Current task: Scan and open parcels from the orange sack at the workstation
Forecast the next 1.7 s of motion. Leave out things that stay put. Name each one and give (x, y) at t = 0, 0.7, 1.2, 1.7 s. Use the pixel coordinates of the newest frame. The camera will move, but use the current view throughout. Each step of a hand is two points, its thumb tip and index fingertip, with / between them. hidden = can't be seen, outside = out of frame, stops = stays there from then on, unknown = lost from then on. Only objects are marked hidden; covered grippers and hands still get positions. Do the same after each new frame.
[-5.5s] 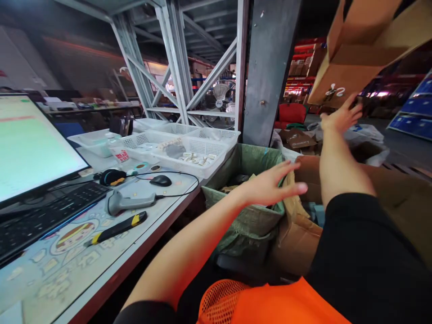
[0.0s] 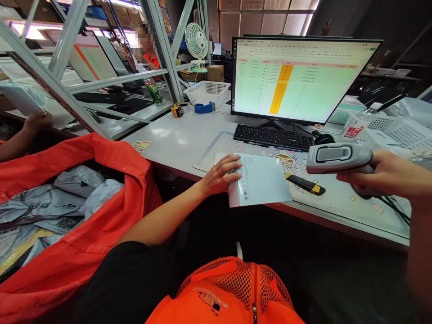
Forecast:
gray barcode scanner: (340, 158) (333, 183) (325, 185) (303, 157)
left hand: (241, 185)/(237, 177) (239, 183)/(240, 181) (239, 180)/(246, 174) (235, 181)/(238, 170)
right hand: (334, 179)/(334, 173) (333, 205)/(318, 188) (327, 203)/(311, 189) (305, 170)/(304, 168)

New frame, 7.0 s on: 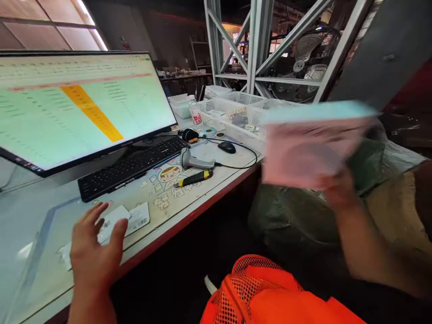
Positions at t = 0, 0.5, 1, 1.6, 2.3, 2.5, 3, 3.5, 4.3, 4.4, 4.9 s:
white card with large black characters: (112, 223) (110, 228) (119, 225) (109, 224) (116, 222) (118, 221) (118, 222) (95, 242) stops
left hand: (126, 219)/(108, 203) (110, 228)/(112, 220) (126, 225)/(119, 220) (100, 228)/(108, 224) (108, 229)/(114, 226) (109, 229)/(115, 225) (112, 227)/(117, 227) (145, 190)/(142, 190) (165, 173)/(164, 172) (166, 173)/(164, 172) (182, 159)/(176, 151)

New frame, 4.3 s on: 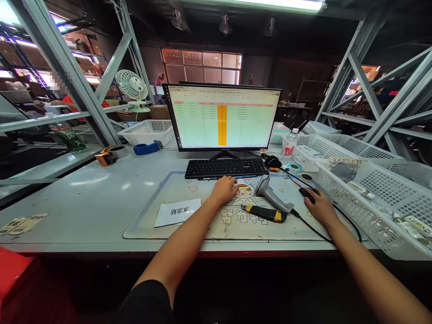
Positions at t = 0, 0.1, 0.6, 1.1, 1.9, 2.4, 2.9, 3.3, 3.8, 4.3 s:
gray barcode scanner: (270, 193) (270, 193) (270, 193) (270, 193) (270, 193) (269, 188) (258, 183) (274, 190) (279, 196) (279, 196)
black computer mouse: (307, 195) (307, 195) (307, 195) (307, 196) (307, 198) (315, 203) (315, 203) (315, 203) (306, 195) (304, 197)
white card with large black characters: (178, 212) (178, 212) (178, 212) (178, 212) (181, 200) (215, 197) (207, 206) (196, 211) stops
left hand: (238, 186)/(236, 184) (238, 186)/(236, 184) (255, 180)/(253, 169) (261, 177)/(259, 168) (175, 210)/(180, 204) (215, 201)/(217, 198) (206, 207)/(207, 205) (195, 208)/(192, 201) (190, 204)/(187, 204) (190, 202)/(184, 212)
right hand: (305, 196)/(304, 188) (305, 196)/(304, 188) (306, 196)/(304, 188) (304, 196)/(302, 188) (302, 193)/(302, 183) (268, 196)/(272, 196) (262, 197)/(267, 197) (280, 194)/(283, 187) (302, 197)/(305, 188) (302, 199)/(304, 191)

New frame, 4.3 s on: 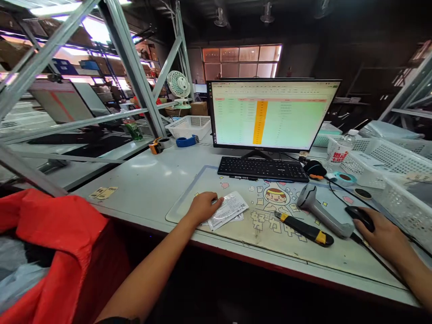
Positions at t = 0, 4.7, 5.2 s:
gray barcode scanner: (320, 210) hidden (309, 187)
black computer mouse: (360, 218) (370, 225) (370, 225)
small dark gray plastic parcel: hidden (224, 199) (253, 217)
left hand: (222, 198)/(215, 206) (225, 198)/(210, 194) (254, 234)/(242, 208)

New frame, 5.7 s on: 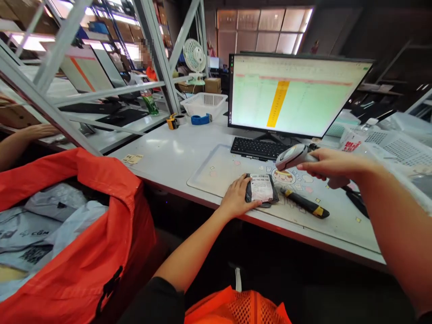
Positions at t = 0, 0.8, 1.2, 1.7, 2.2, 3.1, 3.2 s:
gray barcode scanner: (318, 176) (323, 187) stops
small dark gray plastic parcel: (261, 189) (260, 188) (260, 189) (243, 171) (249, 183) (257, 185) (256, 186)
yellow and black utility knife: (304, 203) (304, 203) (304, 203) (293, 195) (260, 177) hidden hidden
left hand: (259, 203)/(251, 179) (256, 203)/(256, 183) (256, 207)/(257, 183) (238, 179)/(238, 177) (236, 179)/(236, 188) (254, 186)/(257, 178) (255, 188)/(257, 179)

